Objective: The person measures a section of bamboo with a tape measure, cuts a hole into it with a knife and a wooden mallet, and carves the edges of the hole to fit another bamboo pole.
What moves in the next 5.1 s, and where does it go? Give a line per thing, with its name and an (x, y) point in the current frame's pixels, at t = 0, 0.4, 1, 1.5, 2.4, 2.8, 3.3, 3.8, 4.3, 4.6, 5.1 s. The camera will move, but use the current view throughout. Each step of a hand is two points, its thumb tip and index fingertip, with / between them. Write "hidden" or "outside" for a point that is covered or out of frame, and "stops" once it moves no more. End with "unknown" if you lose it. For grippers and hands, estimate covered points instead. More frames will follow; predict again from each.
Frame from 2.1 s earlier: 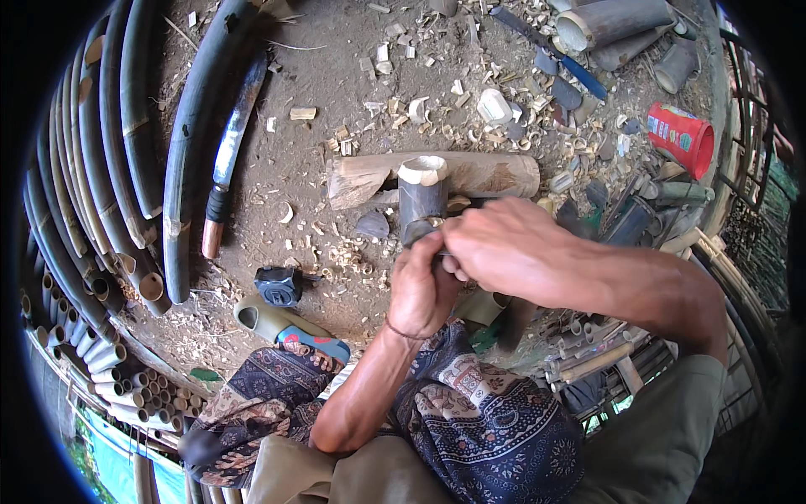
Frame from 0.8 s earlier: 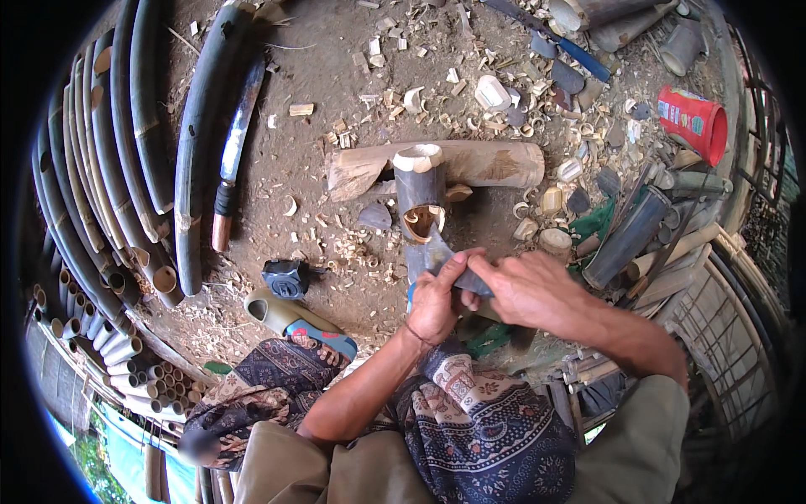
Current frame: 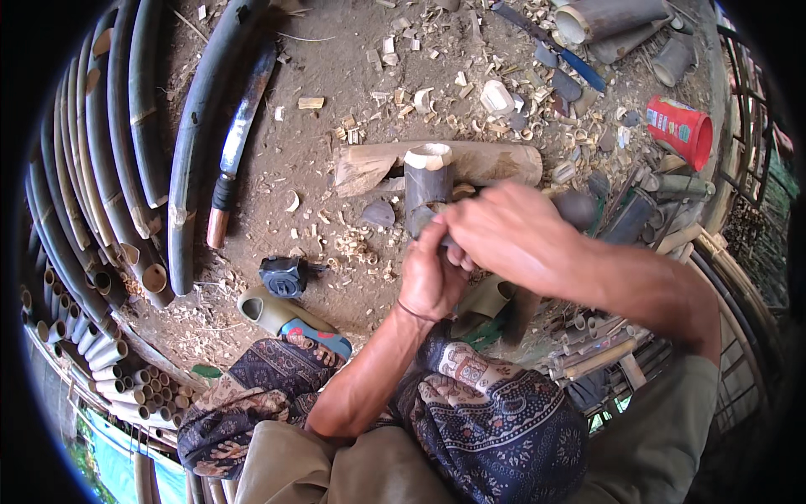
curved carving knife with dark handle: (443, 234) (466, 253) (388, 242) (381, 253) (389, 274) (444, 256) (411, 277) (388, 272) (435, 267) (422, 268) (367, 142)
left hand: (439, 216)/(452, 222) (484, 341)/(466, 282) (343, 271)/(334, 252) (330, 258)/(339, 242) (330, 302)/(342, 276) (418, 314)/(412, 299) (384, 320)/(384, 298) (332, 293)/(346, 271) (436, 316)/(417, 275) (424, 319)/(410, 290) (422, 193)/(411, 194)
right hand: (478, 243)/(472, 233) (465, 266)/(472, 261) (411, 217)/(381, 234) (415, 248)/(384, 244) (407, 265)/(384, 271) (438, 253)/(426, 265) (414, 265)/(403, 270) (404, 262)/(381, 265) (433, 250)/(430, 256) (415, 264)/(411, 270) (443, 208)/(427, 200)

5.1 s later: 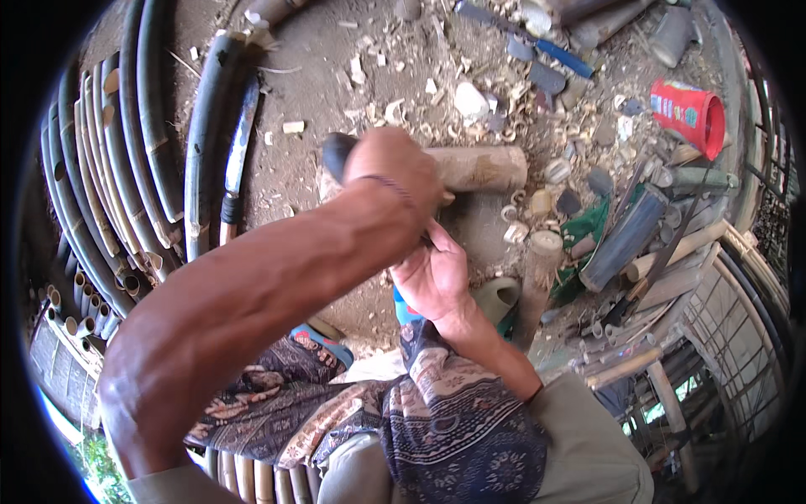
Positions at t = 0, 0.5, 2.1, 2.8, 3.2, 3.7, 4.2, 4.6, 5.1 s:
curved carving knife with dark handle: (343, 156) (484, 257) (442, 270) (447, 241) (413, 232) (458, 266) (360, 253) (384, 270) (411, 288)
left hand: (398, 202)/(388, 203) (451, 361)/(424, 298) (446, 255)/(469, 259) (452, 242)/(455, 248) (404, 221)/(429, 223) (444, 345)/(437, 292) (325, 273)/(319, 257) (391, 231)/(386, 226) (401, 328)/(393, 306)
right hand: (428, 215)/(410, 207) (483, 274)/(463, 248) (469, 294)/(462, 268) (462, 279)/(461, 245) (437, 247)/(440, 237) (438, 274)/(438, 277) (375, 231)/(353, 247) (434, 221)/(408, 216) (409, 264)/(407, 280)

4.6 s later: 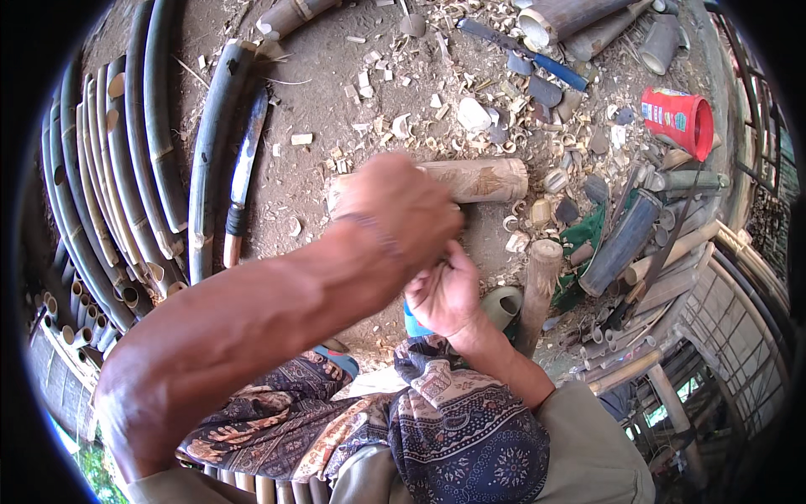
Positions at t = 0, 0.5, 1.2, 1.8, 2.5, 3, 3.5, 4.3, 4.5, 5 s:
curved carving knife with dark handle: (391, 284) (417, 302) (417, 300) (424, 291) (382, 255) (402, 287) (450, 268) (399, 261) (441, 254) (480, 163)
left hand: (401, 243)/(395, 239) (407, 340)/(399, 319) (377, 339)/(378, 319) (414, 340)/(406, 302) (341, 258)/(338, 255) (395, 339)/(365, 327) (456, 255)/(482, 266) (415, 272)/(406, 287) (455, 267)/(451, 282) (399, 253)/(437, 255)
right hand: (438, 234)/(413, 229) (415, 277)/(412, 293) (412, 292)/(402, 289) (420, 273)/(415, 286) (406, 243)/(388, 237) (414, 304)/(398, 276) (490, 278)/(482, 257) (405, 313)/(412, 279) (458, 291)/(457, 261) (440, 231)/(437, 222)

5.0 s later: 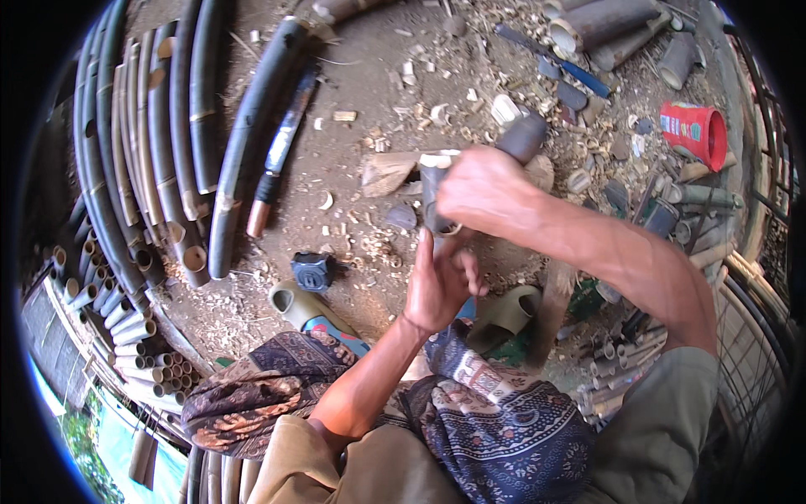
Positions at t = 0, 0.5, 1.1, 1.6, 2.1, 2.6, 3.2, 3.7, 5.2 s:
curved carving knife with dark handle: (510, 151) (600, 179) (596, 200) stops
blue-handled chisel: (555, 59) (555, 59) (581, 100) (729, 178) (559, 263) (362, 207) (408, 215) (419, 204) (415, 224)
wooden log mallet: (552, 309) (552, 309) (552, 309) (552, 309) (552, 309) (573, 279) (599, 375) (426, 295) (464, 320)
left hand: (428, 229)/(464, 237) (306, 189)/(289, 166) (394, 237)/(391, 210) (349, 228)/(345, 206) (553, 265)/(582, 239) (336, 207)/(335, 195) (392, 214)/(393, 205) (458, 205)/(453, 185) (456, 229)/(449, 202)
right hand: (469, 213)/(466, 205) (589, 199)/(599, 177) (608, 133)/(619, 126) (739, 183)/(733, 196) (643, 290)/(596, 274) (546, 313)/(580, 301) (558, 377)/(647, 391) (537, 314)/(536, 326) (538, 305)/(463, 350)

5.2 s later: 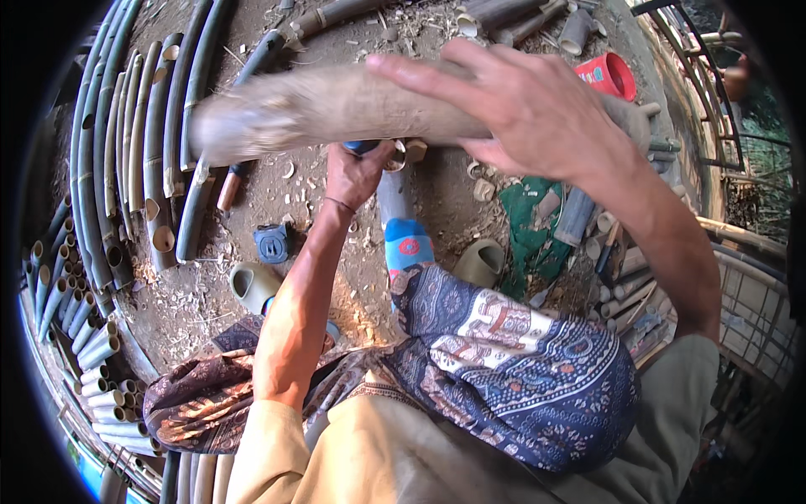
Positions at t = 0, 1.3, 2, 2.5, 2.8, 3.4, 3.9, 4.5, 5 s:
blue-handled chisel: (361, 147) (369, 125) (458, 116) (421, 118) (397, 121) (355, 128) (418, 109) (398, 115) (342, 140)
wooden log mallet: (390, 107) (547, 120) (589, 176) (483, 136) (466, 148) (454, 121) (579, 164) (505, 117) (428, 116)
left hand: (394, 138)/(387, 123) (391, 110)/(389, 127) (442, 132)/(451, 104) (411, 133)/(413, 110) (376, 129)/(377, 112) (378, 138)/(379, 121) (418, 128)/(412, 105) (407, 124)/(400, 106) (363, 140)/(362, 121)
right hand: (464, 136)/(380, 67) (536, 193)/(577, 104) (570, 199)/(602, 153) (492, 197)/(531, 119) (467, 191)/(474, 104) (461, 166)/(436, 78) (555, 182)/(601, 117) (498, 174)/(540, 85) (434, 151)/(402, 59)

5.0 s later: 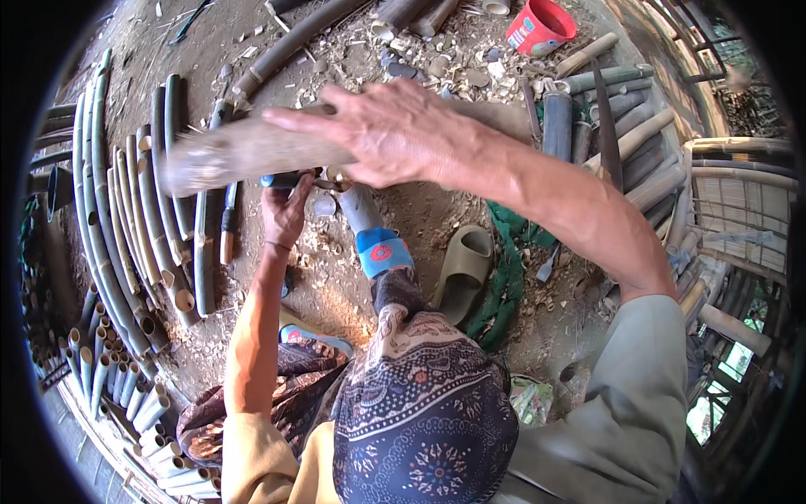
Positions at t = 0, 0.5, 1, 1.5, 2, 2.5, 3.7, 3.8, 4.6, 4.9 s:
blue-handled chisel: (290, 180) (303, 140) (354, 185) (257, 197) stops
wooden log mallet: (321, 141) (319, 92) (368, 118) (487, 194) (434, 224) (465, 185) hidden hidden hidden hidden
thick dark bamboo pole with trimmed end: (205, 214) (205, 214) (205, 214) (205, 200) (203, 178) (160, 126) (249, 74) (251, 60) (255, 86) (277, 79)
left hand: (312, 173)/(307, 157) (325, 150)/(324, 141) (359, 185)/(360, 180) (233, 173)/(224, 172) (213, 219)/(199, 209) (244, 128)/(238, 99) (350, 168)/(332, 122) (351, 167)/(333, 115) (349, 178)/(329, 134) (350, 180)/(333, 128)
right hand: (351, 165)/(279, 106) (326, 138)/(311, 17) (405, 164)/(390, 88) (482, 251)/(507, 205) (456, 277)/(465, 220) (474, 253)/(497, 192) unknown

